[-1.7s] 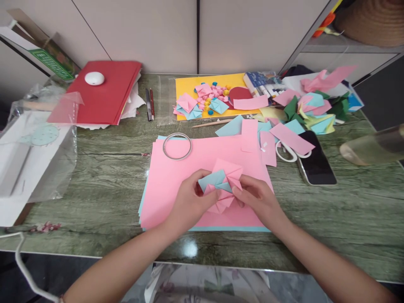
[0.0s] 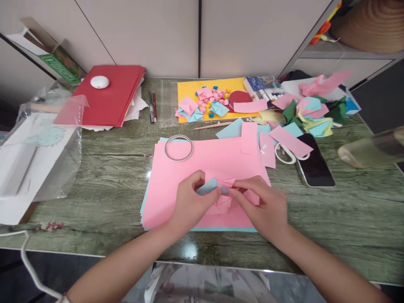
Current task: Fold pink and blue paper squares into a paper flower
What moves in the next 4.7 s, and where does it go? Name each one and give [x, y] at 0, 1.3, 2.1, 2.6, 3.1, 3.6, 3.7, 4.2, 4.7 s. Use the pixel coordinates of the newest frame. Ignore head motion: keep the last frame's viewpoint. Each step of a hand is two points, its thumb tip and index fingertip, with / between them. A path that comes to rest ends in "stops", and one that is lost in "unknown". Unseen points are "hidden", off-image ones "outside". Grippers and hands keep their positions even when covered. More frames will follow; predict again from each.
left hand: [219, 188]/[207, 193] [226, 192]/[220, 188] [228, 189]/[220, 187] [223, 185]/[220, 181] [224, 187]/[218, 184] [223, 189]/[218, 188] [225, 193]/[218, 192] [227, 192]/[218, 195] [225, 191]/[220, 190]
right hand: [233, 191]/[232, 190] [232, 187]/[236, 192] [227, 190]/[232, 192] [229, 189]/[227, 190] [229, 189]/[231, 196] [228, 189]/[230, 199] [226, 190]/[230, 198] [228, 189]/[232, 199] [226, 192]/[232, 201]

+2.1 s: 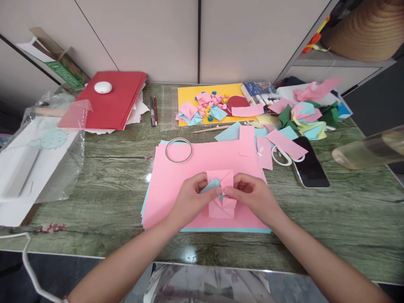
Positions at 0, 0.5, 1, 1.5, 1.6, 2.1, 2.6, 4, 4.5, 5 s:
left hand: [226, 189]/[219, 188] [221, 186]/[219, 182] [222, 188]/[217, 185] [222, 189]/[216, 189] [223, 193]/[217, 192] [226, 192]/[217, 195] [223, 191]/[219, 190] [222, 193]/[223, 191] [223, 192]/[223, 190] [225, 199]/[227, 199]
right hand: [226, 190]/[231, 192] [227, 189]/[226, 191] [227, 189]/[230, 197] [226, 190]/[229, 199] [224, 191]/[229, 199] [227, 189]/[230, 200] [225, 193]/[231, 202] [230, 191]/[232, 200] [231, 189]/[230, 195] [233, 188]/[237, 196]

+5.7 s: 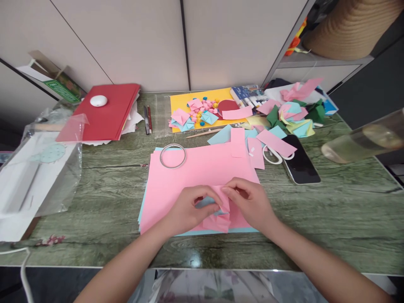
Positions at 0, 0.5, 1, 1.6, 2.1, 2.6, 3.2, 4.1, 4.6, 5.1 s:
pink and blue folded paper flower: [216, 208] [206, 206] [204, 193] [209, 199] stops
thin roll of white tape: [173, 156] [173, 156] [173, 156] [203, 168] [208, 176] [213, 189] [219, 189] [235, 227] [203, 190] [198, 184]
left hand: [218, 207]/[221, 208] [213, 196]/[214, 194] [195, 182]/[197, 165] [201, 180]/[201, 178] [213, 195]/[213, 191] [219, 219]/[225, 199] [212, 212]/[225, 208] [218, 230]/[222, 224] [218, 212]/[220, 208] [211, 198]/[207, 205]
right hand: [223, 188]/[227, 198] [217, 189]/[225, 200] [220, 179]/[228, 189] [227, 185]/[222, 169] [223, 196]/[215, 189] [231, 184]/[223, 178] [233, 178]/[226, 174] [220, 200]/[212, 201] [228, 204]/[216, 185] [231, 193]/[221, 186]

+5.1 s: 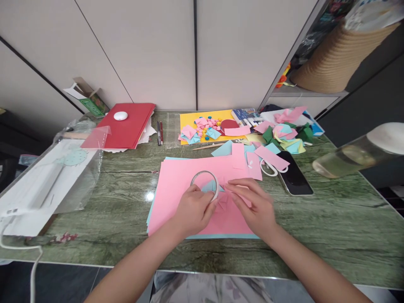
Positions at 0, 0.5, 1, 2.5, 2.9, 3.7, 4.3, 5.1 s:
pink and blue folded paper flower: [218, 194] [218, 194] [218, 194] [221, 187] [225, 191] [221, 194] [225, 192] [226, 193]
thin roll of white tape: [205, 188] [205, 189] [205, 186] [181, 166] stops
left hand: [216, 201]/[211, 208] [217, 202]/[214, 200] [215, 200]/[211, 203] [219, 198]/[213, 181] [221, 202]/[222, 199] [214, 202]/[218, 200] stops
right hand: [233, 195]/[225, 188] [225, 196]/[224, 196] [237, 180]/[235, 177] [227, 195]/[235, 168] [226, 195]/[236, 167] [233, 191]/[233, 178] [228, 196]/[224, 198] [239, 198]/[223, 198]

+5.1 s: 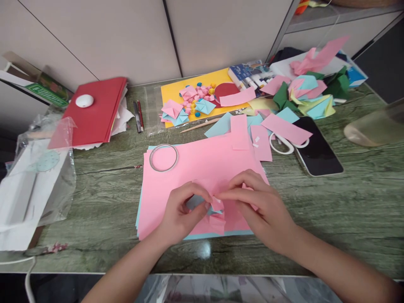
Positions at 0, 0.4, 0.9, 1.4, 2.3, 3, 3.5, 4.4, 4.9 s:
left hand: [207, 202]/[211, 205] [207, 203]/[211, 206] [203, 209]/[209, 214] [206, 210]/[212, 212] [207, 208]/[212, 212] [215, 205]/[218, 205] [212, 200]/[212, 198] [213, 202]/[215, 198] [211, 201]/[214, 194]
right hand: [239, 197]/[217, 201] [239, 199]/[215, 202] [242, 203]/[218, 207] [229, 201]/[219, 203] [224, 200]/[219, 201] [220, 194]/[232, 204] [222, 192]/[232, 203] [219, 195]/[234, 206] [227, 199]/[222, 204]

